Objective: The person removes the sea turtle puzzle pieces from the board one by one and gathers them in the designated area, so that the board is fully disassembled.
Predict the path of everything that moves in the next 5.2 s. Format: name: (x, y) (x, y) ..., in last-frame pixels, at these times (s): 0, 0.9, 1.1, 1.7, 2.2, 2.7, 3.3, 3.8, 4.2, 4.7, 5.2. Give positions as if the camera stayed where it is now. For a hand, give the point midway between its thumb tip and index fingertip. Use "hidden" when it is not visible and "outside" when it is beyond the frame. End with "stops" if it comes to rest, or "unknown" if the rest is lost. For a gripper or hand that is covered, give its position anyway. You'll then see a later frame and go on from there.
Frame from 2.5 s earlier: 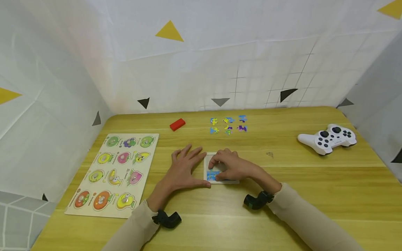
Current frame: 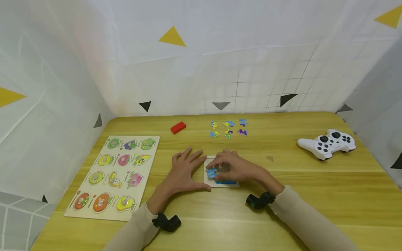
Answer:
blue water-pattern puzzle piece: (212, 173) (216, 159) (217, 155) (217, 150) (216, 148) stops
right hand: (215, 175) (220, 160) (220, 157) (221, 151) (219, 149) (218, 148) (218, 147) (217, 146) (222, 150) (224, 157) (223, 163)

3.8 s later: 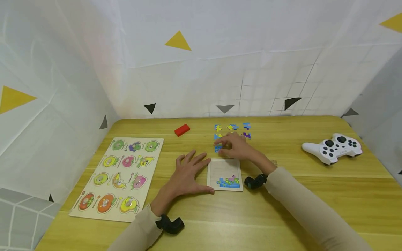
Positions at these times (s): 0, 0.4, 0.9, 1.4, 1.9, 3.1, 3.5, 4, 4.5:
right hand: (221, 149) (225, 153) (228, 160) (227, 166) (226, 172) (227, 184) stops

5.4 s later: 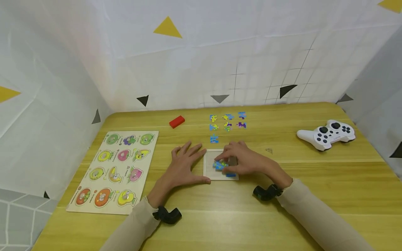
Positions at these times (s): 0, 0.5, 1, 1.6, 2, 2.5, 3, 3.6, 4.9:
blue and green puzzle piece: (220, 166) (225, 156) (230, 144) (228, 140) stops
right hand: (223, 167) (228, 157) (233, 145) (232, 141) (232, 140) (232, 139) (232, 139) (231, 138) (234, 154)

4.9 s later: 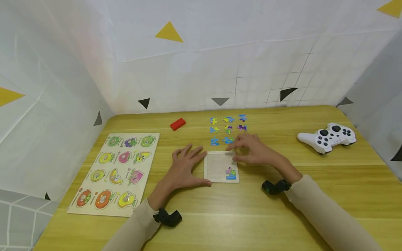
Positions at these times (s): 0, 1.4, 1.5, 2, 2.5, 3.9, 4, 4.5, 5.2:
blue, green and pink puzzle piece: (231, 174) (231, 174) (231, 174) (231, 174) (231, 174) (230, 174) (230, 174) (231, 172) (236, 158)
right hand: (234, 156) (232, 178) (232, 178) (233, 178) (233, 178) (232, 178) (232, 178) (233, 174) (237, 160)

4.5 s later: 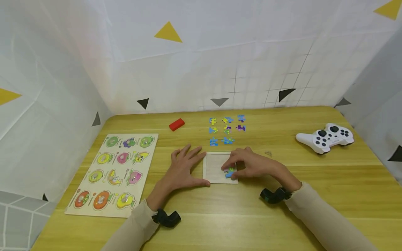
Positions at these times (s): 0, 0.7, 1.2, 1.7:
blue, green and pink puzzle piece: (230, 172) (235, 159) (243, 146) hidden
right hand: (232, 175) (236, 160) (245, 147) unknown

